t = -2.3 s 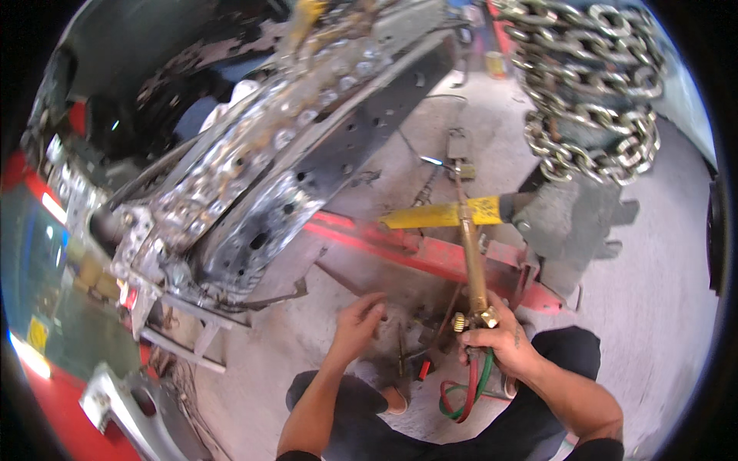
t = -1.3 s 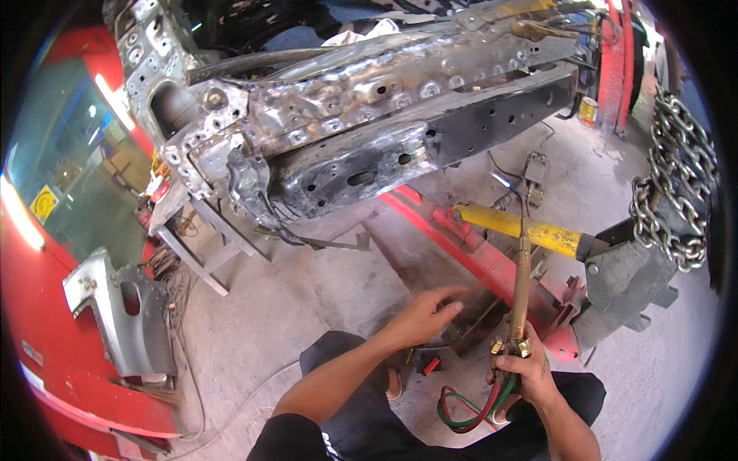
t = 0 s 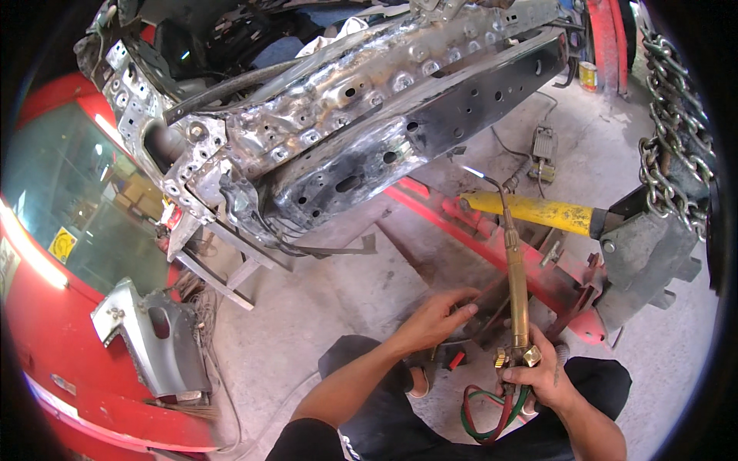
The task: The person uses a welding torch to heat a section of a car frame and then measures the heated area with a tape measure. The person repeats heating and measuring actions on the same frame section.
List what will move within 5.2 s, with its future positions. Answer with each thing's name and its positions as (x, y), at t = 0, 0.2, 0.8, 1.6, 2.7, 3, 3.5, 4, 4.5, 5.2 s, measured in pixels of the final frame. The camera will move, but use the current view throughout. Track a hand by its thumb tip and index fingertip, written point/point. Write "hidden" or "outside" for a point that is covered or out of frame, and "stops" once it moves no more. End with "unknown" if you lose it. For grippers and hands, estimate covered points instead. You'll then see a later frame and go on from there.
brass welding torch: (517, 280) (521, 277) (526, 278) (528, 277) (501, 293) (488, 303) (487, 297) (484, 297) (479, 305) (480, 305)
thin copper welding rod: (498, 313) (496, 311) (482, 297) (490, 288) (484, 293) (500, 290) (500, 292) hidden hidden (495, 287)
left hand: (474, 308)/(478, 293) (473, 305)/(477, 289) (472, 311)/(475, 298) (475, 309)/(479, 291) (473, 304)/(480, 295) (480, 304)/(487, 301) (485, 309)/(492, 303) (483, 310)/(488, 312) (477, 303)/(486, 297) (480, 304)/(490, 294)
right hand: (504, 376)/(509, 323) (507, 366)/(511, 318) (509, 363)/(511, 323) (517, 359)/(521, 312) (497, 382)/(500, 330) (488, 390)/(488, 342) (489, 393)/(491, 339) (483, 393)/(485, 344) (476, 395)/(477, 346) (475, 398)/(480, 345)

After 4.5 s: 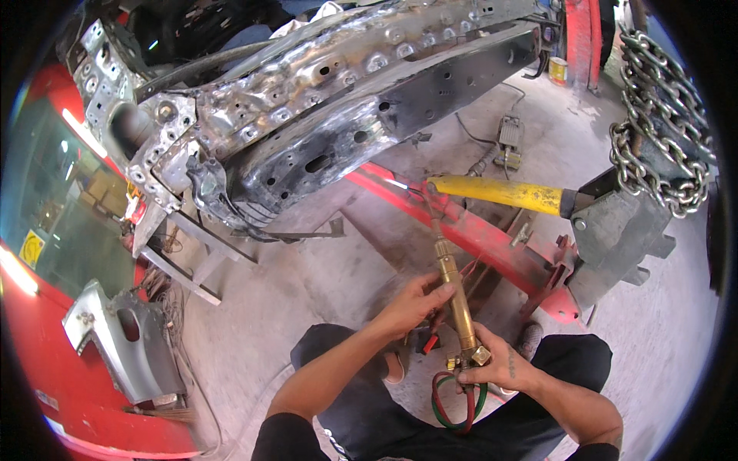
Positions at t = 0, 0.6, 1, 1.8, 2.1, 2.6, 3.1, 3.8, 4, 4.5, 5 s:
brass welding torch: (454, 288) (457, 288) (456, 284) (449, 290) (441, 291) (432, 317) (435, 307) (438, 302) (449, 301) (461, 294) (469, 291)
thin copper welding rod: hidden (469, 269) (471, 270) (471, 279) (466, 284) (454, 293) hidden hidden hidden (393, 278) (392, 281)
left hand: (453, 285)/(461, 281) (457, 286)/(465, 277) (461, 286)/(467, 278) (460, 300)/(466, 281) (456, 312)/(461, 290) (444, 317)/(446, 309) (450, 308)/(448, 298) (447, 300)/(448, 294) (437, 295)/(437, 291) (394, 292)/(398, 288) (396, 292)/(394, 290)
right hand: (460, 377)/(456, 330) (459, 380)/(459, 328) (461, 379)/(461, 327) (453, 387)/(458, 333) (445, 389)/(451, 337) (437, 394)/(447, 345) (446, 363)/(449, 335) (451, 359)/(454, 330) (462, 356)/(466, 329) (483, 299)/(471, 316) (499, 306)/(487, 313)

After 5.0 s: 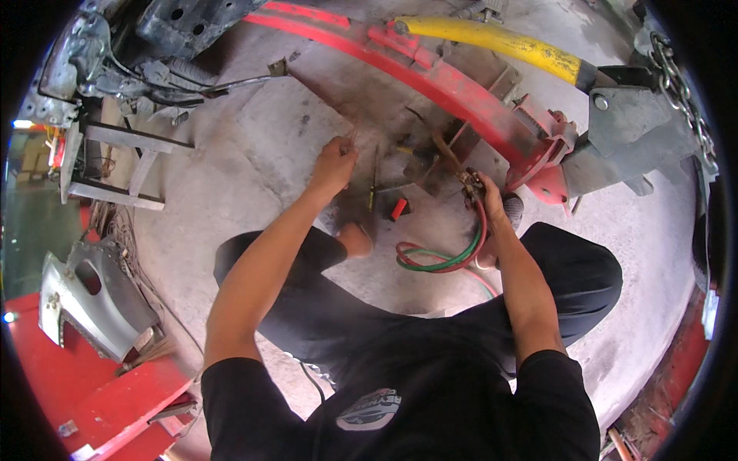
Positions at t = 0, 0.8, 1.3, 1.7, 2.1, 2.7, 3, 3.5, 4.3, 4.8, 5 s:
brass welding torch: (446, 150) (419, 122) (413, 128) (409, 125) (397, 114) stops
yellow-handled hammer: (411, 153) hidden hidden hidden hidden (404, 9) outside outside outside outside outside
left hand: (358, 149)/(354, 147) (389, 164)/(382, 154) (421, 156)/(424, 157) (417, 155)/(419, 154) (414, 151)/(406, 140) (369, 119)/(363, 112) (302, 69)/(306, 70) (304, 79)/(309, 78) stops
right hand: (480, 171)/(464, 177) (447, 146)/(451, 138) (441, 150)/(439, 145) (436, 144)/(437, 140) (428, 134)/(430, 131) (396, 55)/(391, 30) outside outside outside outside outside

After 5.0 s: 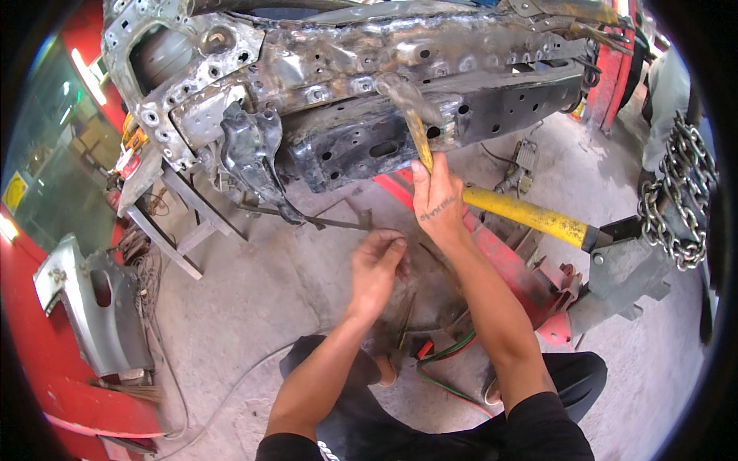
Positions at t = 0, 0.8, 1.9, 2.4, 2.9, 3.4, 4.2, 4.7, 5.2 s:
yellow-handled hammer: (419, 136) (414, 137) (438, 129) (442, 143) (442, 135) (460, 124) (463, 125) (442, 126) (449, 123)
left hand: (401, 240)/(403, 239) (400, 239)/(403, 239) (407, 242)/(411, 242) (412, 243)/(415, 241) stops
right hand: (413, 162)/(424, 163) (408, 163)/(421, 165) (431, 158)/(435, 161) (421, 158)/(427, 165) (423, 157)/(428, 163) (447, 146)/(445, 155) (446, 147)/(442, 153) (434, 149)/(434, 156) (432, 146)/(431, 152)

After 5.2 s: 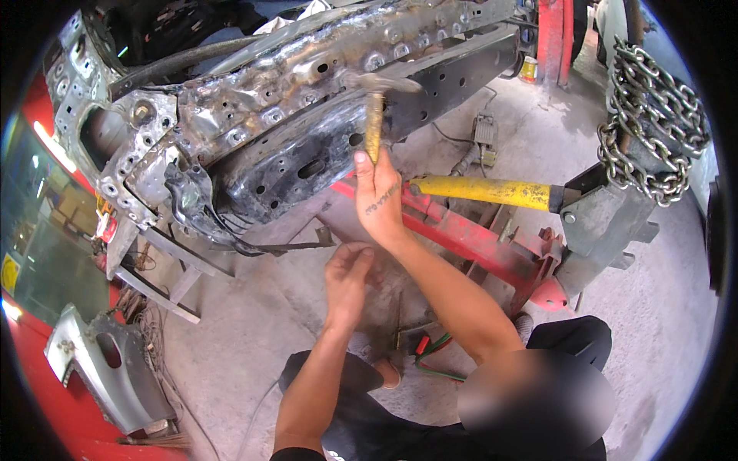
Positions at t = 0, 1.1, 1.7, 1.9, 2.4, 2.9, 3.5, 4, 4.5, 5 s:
yellow-handled hammer: (374, 124) (412, 102) (370, 145) (335, 153) (323, 159) (306, 169) (313, 149) (336, 150) (332, 139) (243, 132)
left hand: (370, 250)/(373, 249) (378, 250)/(380, 247) (376, 251)/(381, 252) (366, 253)/(371, 253) (354, 251)/(359, 251) (355, 250)/(361, 250) (358, 250)/(363, 250) (359, 249)/(366, 249) (364, 246)/(371, 245) (375, 246)/(379, 243)
right hand: (360, 153)/(365, 157) (396, 126)/(397, 140) (356, 170)/(368, 168) (337, 183)/(353, 178) (333, 176)/(350, 173) (317, 177)/(333, 168) (325, 166)/(341, 158) (342, 161)/(360, 155) (340, 160)/(357, 151) (270, 147)/(284, 129)

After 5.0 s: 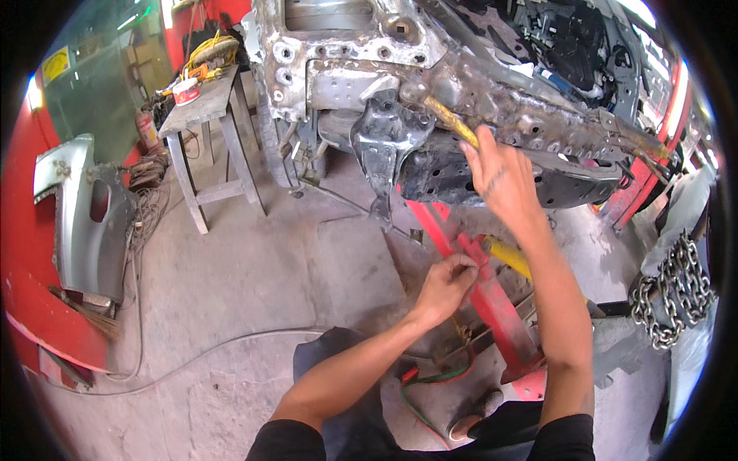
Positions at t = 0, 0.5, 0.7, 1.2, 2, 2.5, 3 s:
yellow-handled hammer: (451, 121) (456, 120) (480, 118) (462, 134) (456, 126) (424, 100) (457, 98)
left hand: (474, 272)/(476, 272) (459, 260)/(461, 262) (445, 251)/(449, 251) (379, 207)/(354, 196) (386, 207)/(362, 200) (385, 207)/(362, 199) (392, 211)/(370, 202)
right hand: (466, 150)/(483, 146) (466, 150)/(483, 150) (477, 148)/(483, 160) (479, 169)/(481, 156) (472, 161)/(476, 129) (456, 133)/(449, 94) (476, 133)/(478, 107)

